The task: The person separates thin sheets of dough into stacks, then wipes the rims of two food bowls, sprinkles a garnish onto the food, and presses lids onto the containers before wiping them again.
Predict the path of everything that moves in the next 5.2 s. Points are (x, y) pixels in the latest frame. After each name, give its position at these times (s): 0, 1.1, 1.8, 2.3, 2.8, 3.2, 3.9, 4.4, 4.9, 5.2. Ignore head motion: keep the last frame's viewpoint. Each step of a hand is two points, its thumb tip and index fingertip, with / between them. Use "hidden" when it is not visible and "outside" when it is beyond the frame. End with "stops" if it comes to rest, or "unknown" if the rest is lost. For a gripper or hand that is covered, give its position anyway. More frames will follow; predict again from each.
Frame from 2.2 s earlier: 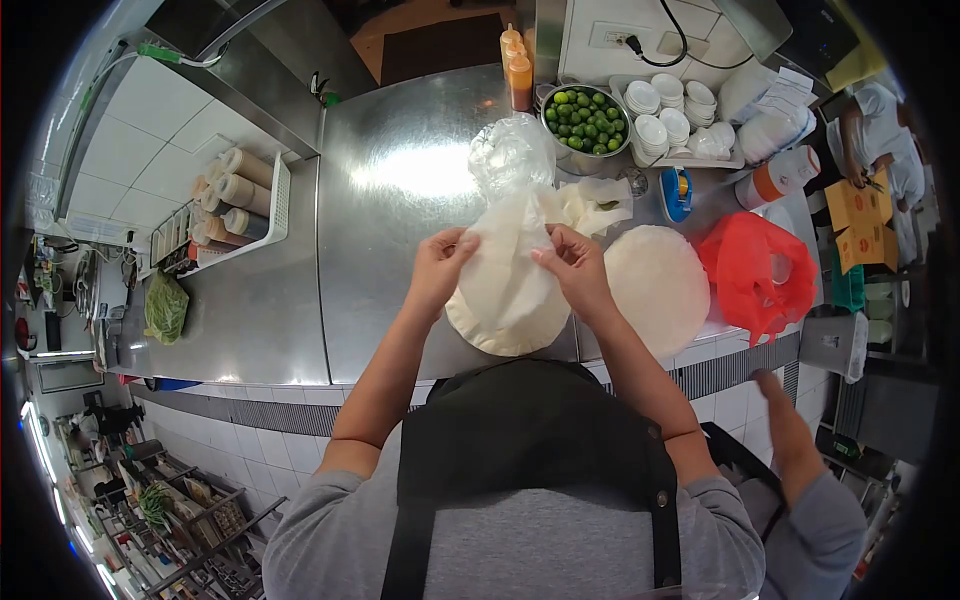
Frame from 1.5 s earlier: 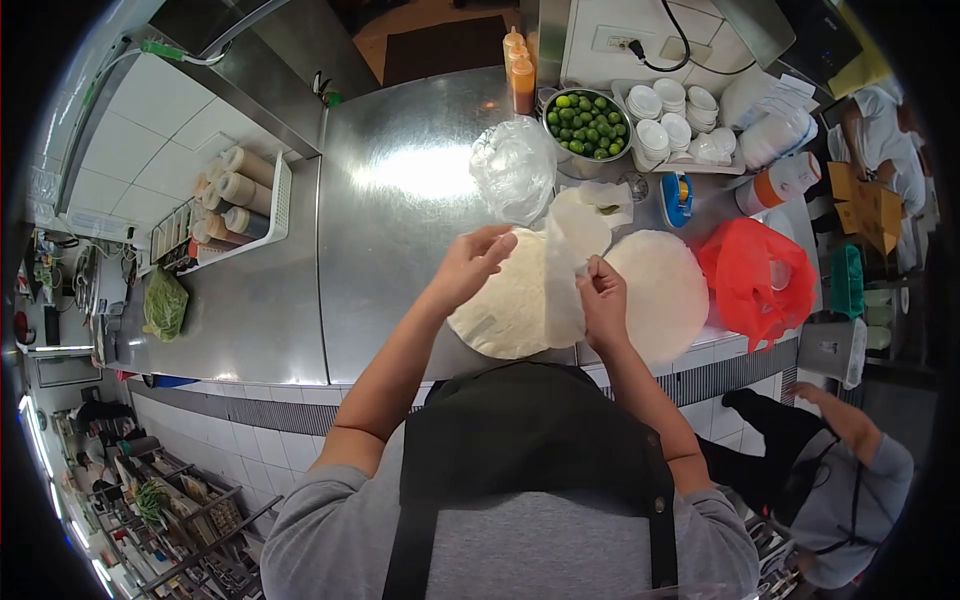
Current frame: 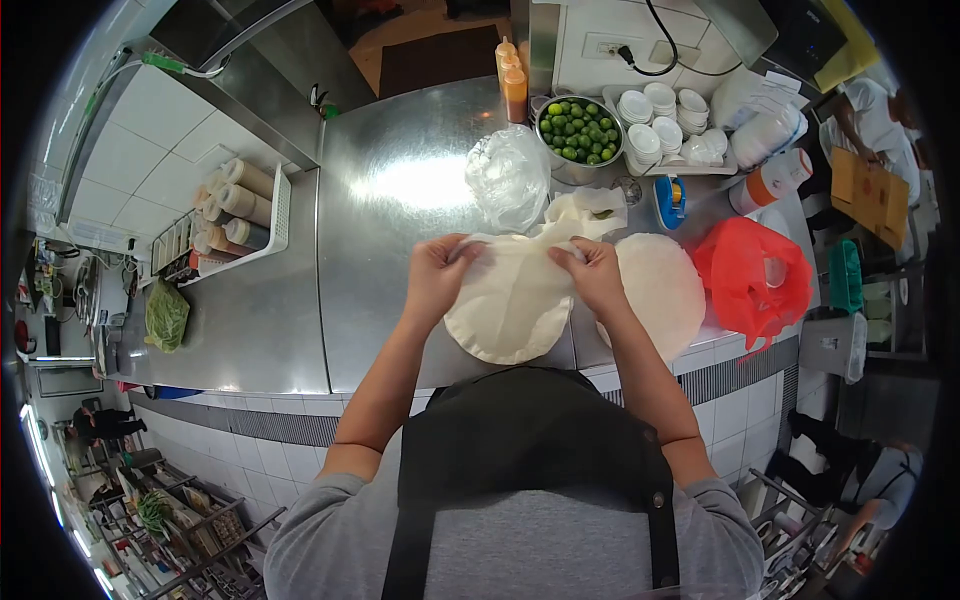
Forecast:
thin round dough sheet: (513, 282) (512, 264) (372, 229) (295, 234) (515, 282) (664, 281) (666, 296) (664, 297) (644, 300) (644, 300)
thin round dough sheet: (513, 282) (519, 265) (537, 254) (535, 289) (506, 299) stops
left hand: (483, 254)/(489, 249) (500, 251)/(504, 251) (290, 199)/(300, 204) (288, 196)/(295, 200) (547, 242)/(550, 235) (653, 243)/(652, 227) (624, 328)/(638, 326) (551, 319)/(558, 308) (444, 302)/(434, 295) (457, 289)/(452, 284)
right hand: (550, 258)/(549, 261) (536, 261)/(539, 262) (604, 241)/(594, 248) (528, 247)/(519, 269) (588, 268)/(599, 246) (708, 256)/(706, 248) (687, 347)/(688, 342) (643, 290)/(677, 261) (541, 289)/(551, 255) (474, 326)/(477, 306)

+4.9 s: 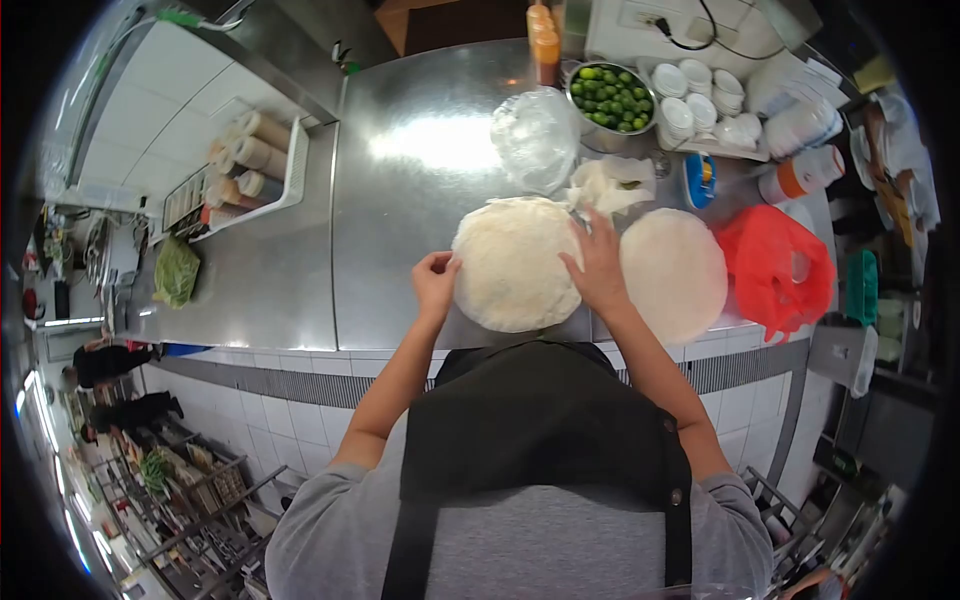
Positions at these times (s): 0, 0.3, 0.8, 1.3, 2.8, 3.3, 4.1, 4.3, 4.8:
thin round dough sheet: (516, 264) (517, 260) (515, 253) (517, 233) (521, 257) (513, 252) (520, 254) (522, 245) (528, 247)
thin round dough sheet: (516, 264) (518, 260) (516, 253) (518, 234) (521, 257) (513, 252) (520, 254) (522, 245) (528, 247)
left hand: (461, 262)/(451, 253) (476, 247)/(471, 241) (484, 225)/(477, 221) (528, 257)/(519, 244) (512, 256)/(514, 256) (509, 245)/(514, 251) (503, 223)/(500, 235) (489, 212)/(485, 223) (502, 206)/(501, 217)
right hand: (563, 254)/(576, 219) (491, 287)/(496, 266) (481, 289)/(511, 278) (536, 232)/(538, 239) (526, 252)/(526, 258) (522, 263)/(535, 275) (518, 251)/(532, 262) (544, 244)/(553, 256) (522, 269)/(515, 277)

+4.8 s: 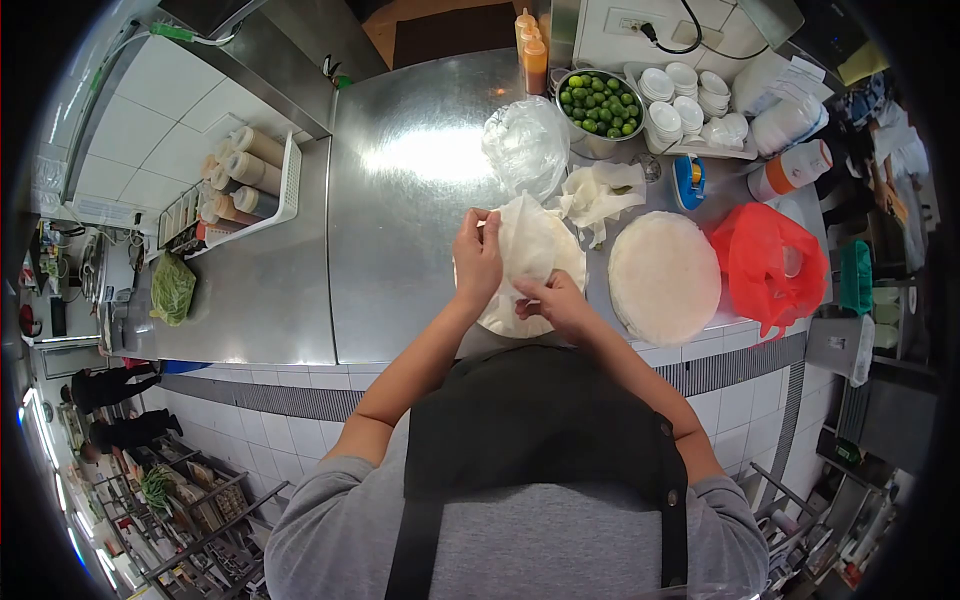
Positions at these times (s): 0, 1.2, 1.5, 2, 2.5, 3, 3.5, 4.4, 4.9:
thin round dough sheet: (523, 255) (543, 231) (537, 252) (542, 259) (535, 271) (534, 260) (536, 255) (541, 238) (543, 233)
thin round dough sheet: (523, 255) (543, 231) (537, 252) (542, 259) (535, 271) (534, 260) (536, 255) (541, 238) (543, 233)
left hand: (496, 216)/(495, 227) (537, 242)/(542, 241) (496, 222)/(506, 221) (529, 228)/(524, 228) (522, 227)/(524, 229) (544, 243)/(514, 254) (542, 237)/(526, 235) (525, 209)/(524, 214) (518, 216)/(517, 223)
right hand: (519, 277)/(511, 286) (545, 235)/(568, 233) (581, 220)/(592, 232) (579, 240)/(586, 250) (552, 241)/(565, 243) (553, 247)/(574, 256) (547, 240)/(562, 246) (570, 227)/(585, 241) (564, 213)/(567, 220)

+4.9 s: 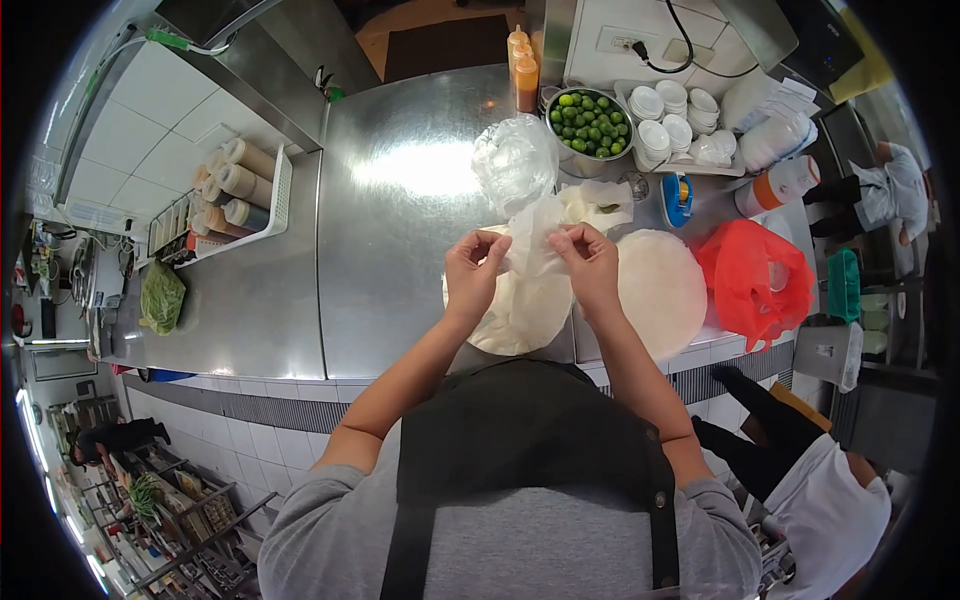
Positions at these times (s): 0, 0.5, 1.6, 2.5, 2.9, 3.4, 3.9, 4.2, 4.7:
left hand: (507, 238)/(506, 245) (514, 239)/(497, 253) (497, 219)/(495, 220) (511, 237)/(503, 221) (510, 246)/(511, 232) (516, 259)/(524, 236) (516, 250)/(510, 226) (483, 237)/(490, 221) (528, 255)/(526, 250)
right hand: (552, 236)/(555, 242) (561, 244)/(566, 253) (553, 242)/(573, 257) (532, 247)/(541, 249) (534, 256)/(526, 245) (536, 247)/(554, 247) (531, 248)/(539, 240) (553, 240)/(558, 236) (531, 250)/(540, 255)

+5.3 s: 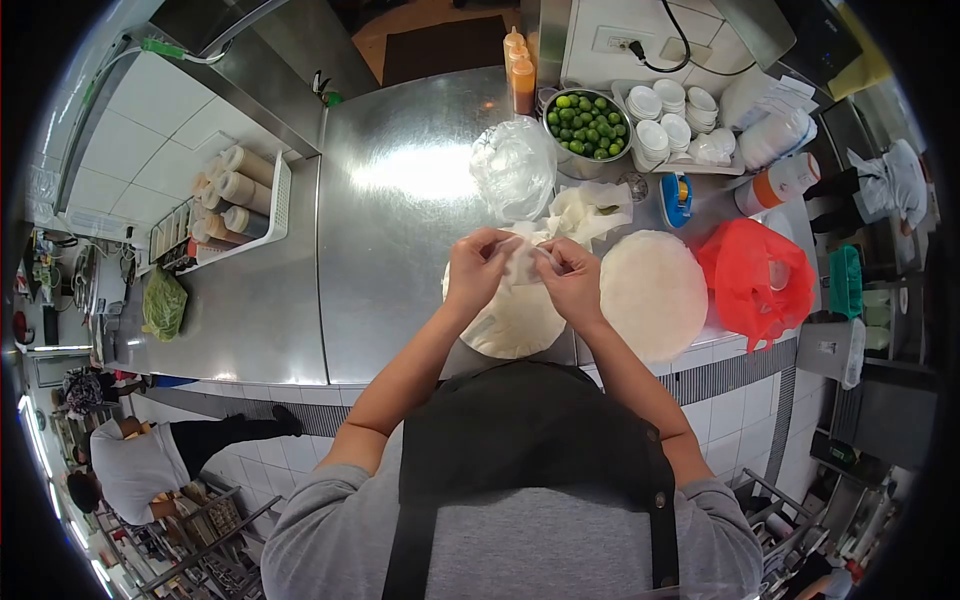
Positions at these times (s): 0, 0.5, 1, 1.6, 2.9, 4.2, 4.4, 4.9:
thin round dough sheet: (522, 262) (526, 260) (523, 261) (523, 258) (420, 227) (672, 291) (670, 296) (667, 299)
thin round dough sheet: (522, 262) (525, 259) (523, 260) (525, 258) (555, 271) (522, 293) (522, 293) (519, 302)
left hand: (517, 242)/(516, 241) (521, 251)/(524, 248) (506, 247)/(504, 245) (505, 245)/(506, 238) (370, 187)/(371, 199) (637, 305)/(641, 302) (626, 318)/(631, 315) (542, 279)/(545, 272)
right hand: (539, 257)/(547, 266) (523, 261)/(540, 253) (539, 252)/(550, 259) (549, 256)/(546, 242) (623, 253)/(634, 267) (695, 337)/(694, 323) (684, 348)/(682, 337) (665, 295)/(692, 272)

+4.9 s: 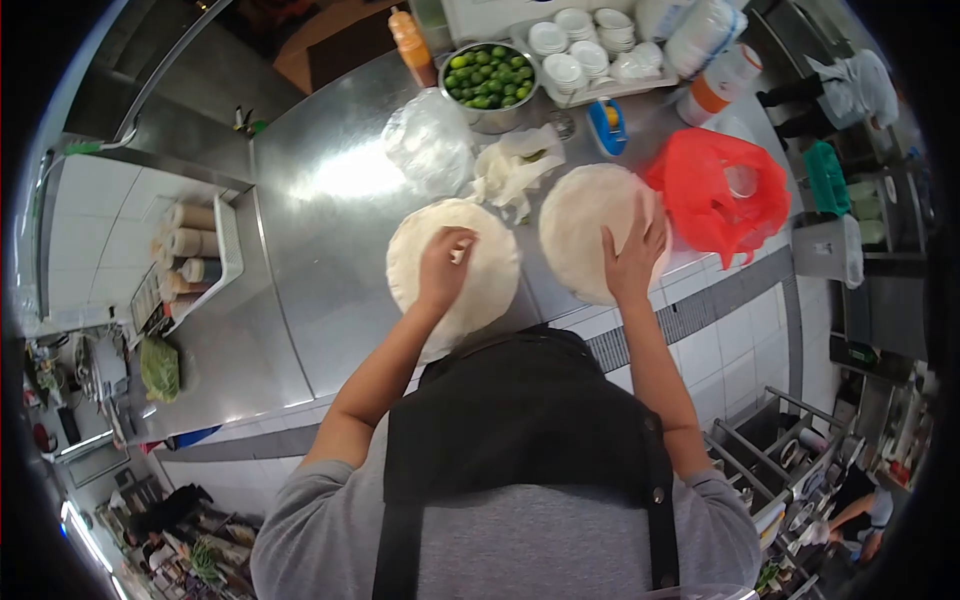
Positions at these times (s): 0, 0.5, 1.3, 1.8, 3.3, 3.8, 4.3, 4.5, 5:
thin round dough sheet: (453, 274) (447, 282) (499, 214) (628, 153) (588, 236) stops
left hand: (473, 245)/(474, 237) (463, 268)/(440, 265) (480, 214)/(472, 189) (579, 142)/(579, 131) (391, 282)/(383, 274) (388, 259)/(395, 268) (427, 262)/(420, 270) (426, 267)/(417, 273) (406, 263)/(412, 265)
right hand: (609, 228)/(632, 197) (560, 230)/(596, 192) (526, 208)/(525, 200) (689, 156)/(684, 142) (517, 231)/(546, 182) (404, 272)/(420, 265) (435, 260)/(440, 267) (444, 265)/(448, 272) (474, 270)/(460, 260)

